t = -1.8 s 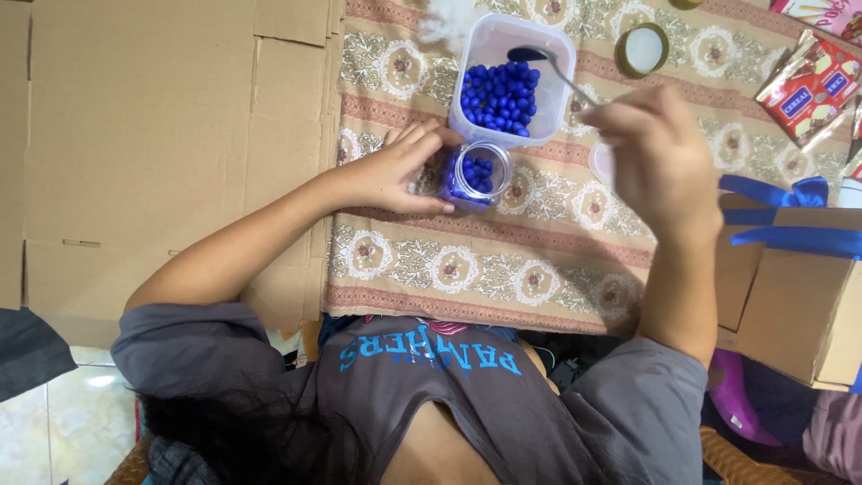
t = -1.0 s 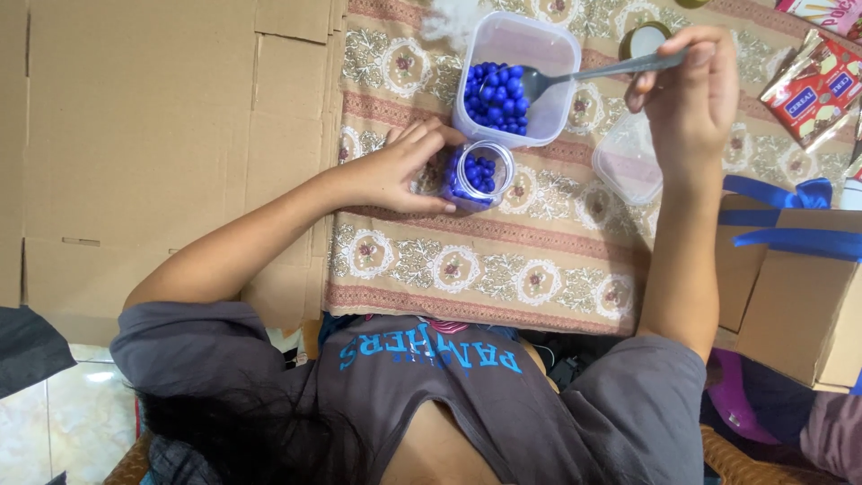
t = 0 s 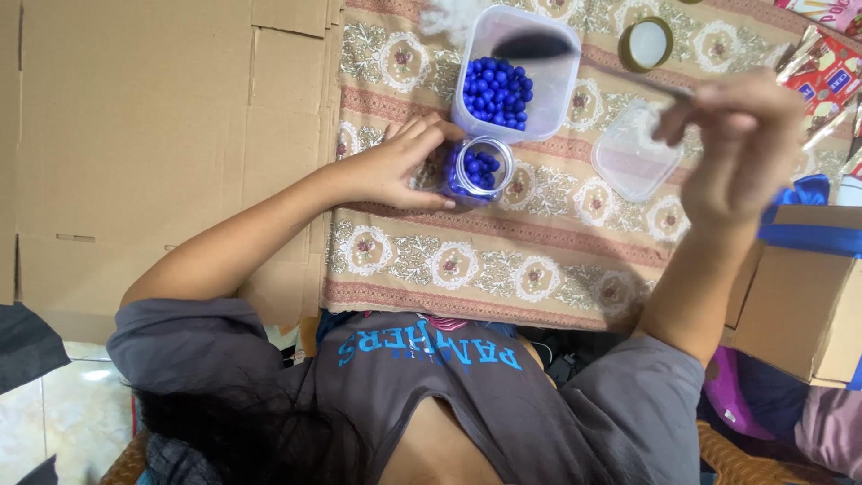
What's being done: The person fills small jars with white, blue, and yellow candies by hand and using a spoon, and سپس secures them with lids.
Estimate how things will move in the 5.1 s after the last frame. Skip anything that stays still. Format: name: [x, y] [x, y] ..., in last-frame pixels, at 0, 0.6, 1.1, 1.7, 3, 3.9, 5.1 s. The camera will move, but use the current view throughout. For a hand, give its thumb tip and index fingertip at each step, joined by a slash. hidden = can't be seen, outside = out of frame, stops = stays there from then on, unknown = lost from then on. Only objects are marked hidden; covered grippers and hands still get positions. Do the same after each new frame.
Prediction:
metal spoon: [613, 71] [561, 93] [597, 71] [585, 134] [586, 70] [594, 141] [589, 72]
right hand: [730, 114]/[693, 99] [659, 70]/[624, 72] [731, 46]/[692, 49] [714, 140]/[673, 127] [708, 46]/[674, 49] [721, 199]/[733, 149] [717, 40]/[678, 47]

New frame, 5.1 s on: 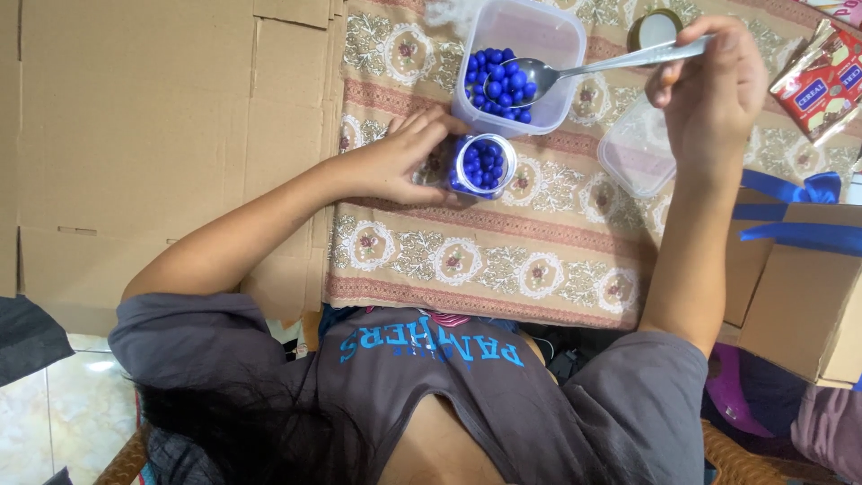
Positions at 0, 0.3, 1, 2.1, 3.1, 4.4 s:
metal spoon: [593, 67] [609, 89] [589, 141] [565, 83] [604, 124] [550, 97]
right hand: [725, 36]/[685, 42] [755, 50]/[708, 56] [704, 181]/[678, 150] [679, 55]/[641, 59] [755, 102]/[714, 101] [627, 79]/[597, 83]

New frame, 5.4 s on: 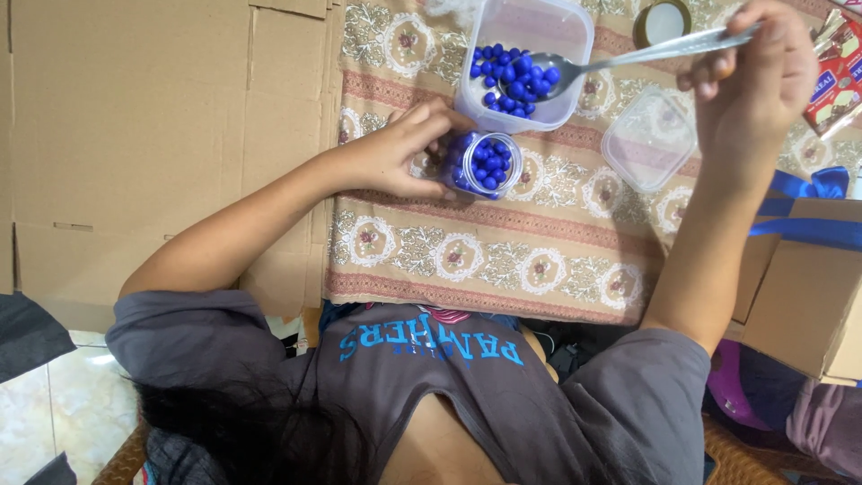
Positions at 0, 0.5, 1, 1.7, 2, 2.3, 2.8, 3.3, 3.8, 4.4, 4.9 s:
metal spoon: [620, 59] [616, 136] [638, 146] [570, 106] [561, 83] [588, 63] [629, 75] [613, 143] [589, 178] [696, 203] [561, 172]
clear square tub lid: [649, 137] [649, 137] [649, 137] [649, 137] [649, 137] [649, 137] [649, 137] [649, 137] [649, 137] [649, 137] [674, 156]
left hand: [448, 194]/[473, 130] [447, 197]/[474, 130] [453, 199]/[466, 133] [450, 201]/[474, 128] [452, 197]/[468, 130] [452, 198]/[467, 127] [452, 198]/[463, 129] [452, 204]/[460, 135] [450, 200]/[462, 132] [443, 202]/[463, 130] [430, 185]/[441, 126]
right hand: [772, 27]/[732, 32] [776, 90]/[726, 101] [808, 149]/[754, 136] [634, 108]/[612, 98] [646, 61]/[615, 68] [708, 31]/[671, 37] [800, 40]/[756, 43] [754, 137]/[710, 127] [680, 257]/[649, 228] [746, 270]/[733, 250] [614, 191]/[689, 93]

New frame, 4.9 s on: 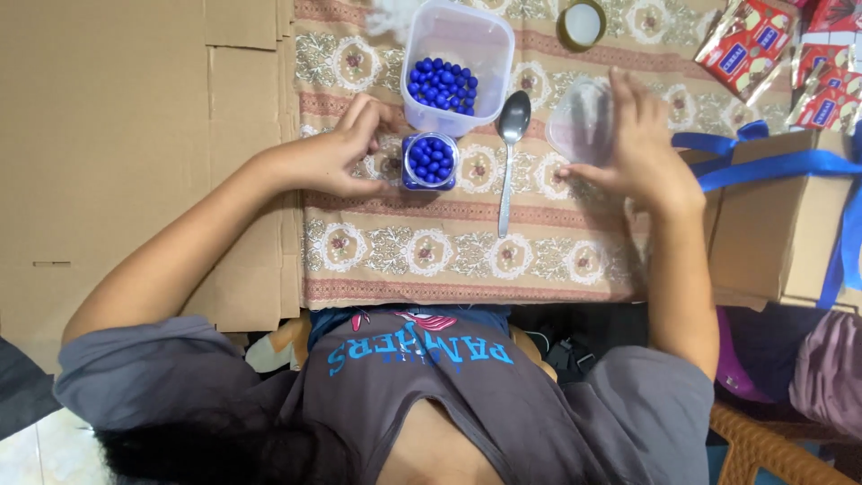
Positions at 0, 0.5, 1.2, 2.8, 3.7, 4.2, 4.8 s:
clear square tub lid: [586, 123] [558, 89] [433, 47] hidden hidden hidden hidden
gold screw lid: [580, 24] [580, 24] [580, 24] [580, 24] outside [476, 54] [476, 54]
white round inner jar lid: [582, 24] [582, 24] [582, 24] [582, 24] [559, 16] [510, 66] [438, 152]
left hand: [388, 186]/[392, 132] [398, 59]/[390, 21] [432, 22]/[436, 16] [406, 228]/[404, 141] [405, 216]/[407, 135] [407, 207]/[406, 132] [425, 149]/[418, 104]
right hand: [558, 172]/[605, 76] [530, 129]/[607, 0] [425, 117]/outside unknown

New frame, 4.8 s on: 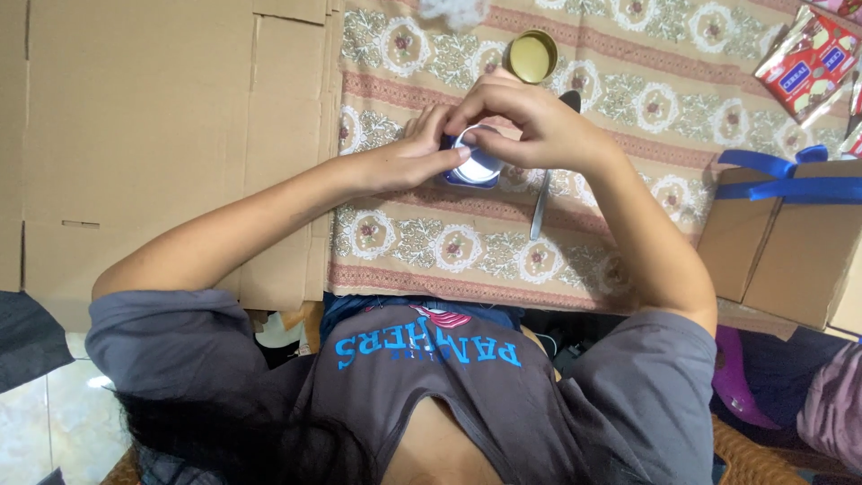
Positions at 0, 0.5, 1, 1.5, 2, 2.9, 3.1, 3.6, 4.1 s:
left hand: [471, 152]/[463, 102] [464, 151]/[461, 136] [465, 160]/[472, 128] [465, 183]/[480, 154] [454, 169]/[455, 155] [449, 158]/[443, 155] [452, 159]/[441, 158] [431, 149]/[442, 156] [428, 169]/[486, 178]
right hand: [466, 139]/[450, 132] [471, 135]/[451, 137] [470, 133]/[464, 125] [500, 148]/[501, 125] [515, 167]/[487, 127] [511, 164]/[518, 140] [511, 168]/[517, 138] [516, 154]/[516, 137] [518, 153]/[504, 126]

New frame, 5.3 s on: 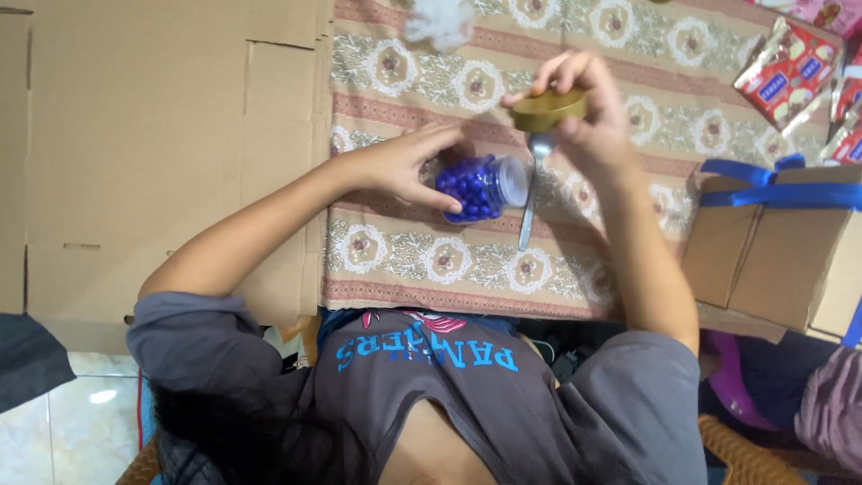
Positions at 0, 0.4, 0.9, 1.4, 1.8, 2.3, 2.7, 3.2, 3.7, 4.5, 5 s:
small clear jar of blue candies: [475, 187] [467, 153] [460, 152] [454, 133] [454, 124] [454, 131] [470, 143] [474, 168] [477, 158] stops
gold screw lid: [550, 109] [514, 133] [505, 149] [550, 153] [544, 164] [541, 175] [584, 140] [520, 164] [516, 163] stops
white round inner jar lid: [512, 182] [506, 153] [500, 138] [494, 123] [492, 110] [493, 119] [513, 139] hidden hidden hidden hidden
left hand: [456, 212]/[473, 156] [456, 165]/[466, 133] [445, 141]/[458, 136] [433, 128]/[454, 114] [442, 149]/[453, 108] [448, 157]/[441, 122] [465, 163]/[462, 137] [467, 194]/[463, 151] [469, 201]/[484, 128] [456, 170]/[454, 140] [468, 198]/[460, 126]
right hand: [550, 127]/[555, 100] [514, 155]/[533, 138] [498, 185]/[508, 135] [532, 157]/[528, 142] [520, 167]/[508, 122] [514, 173]/[497, 149] [555, 140]/[536, 117] [505, 166]/[485, 126] [518, 169]/[487, 109] [500, 186]/[507, 145] [497, 193]/[500, 126]

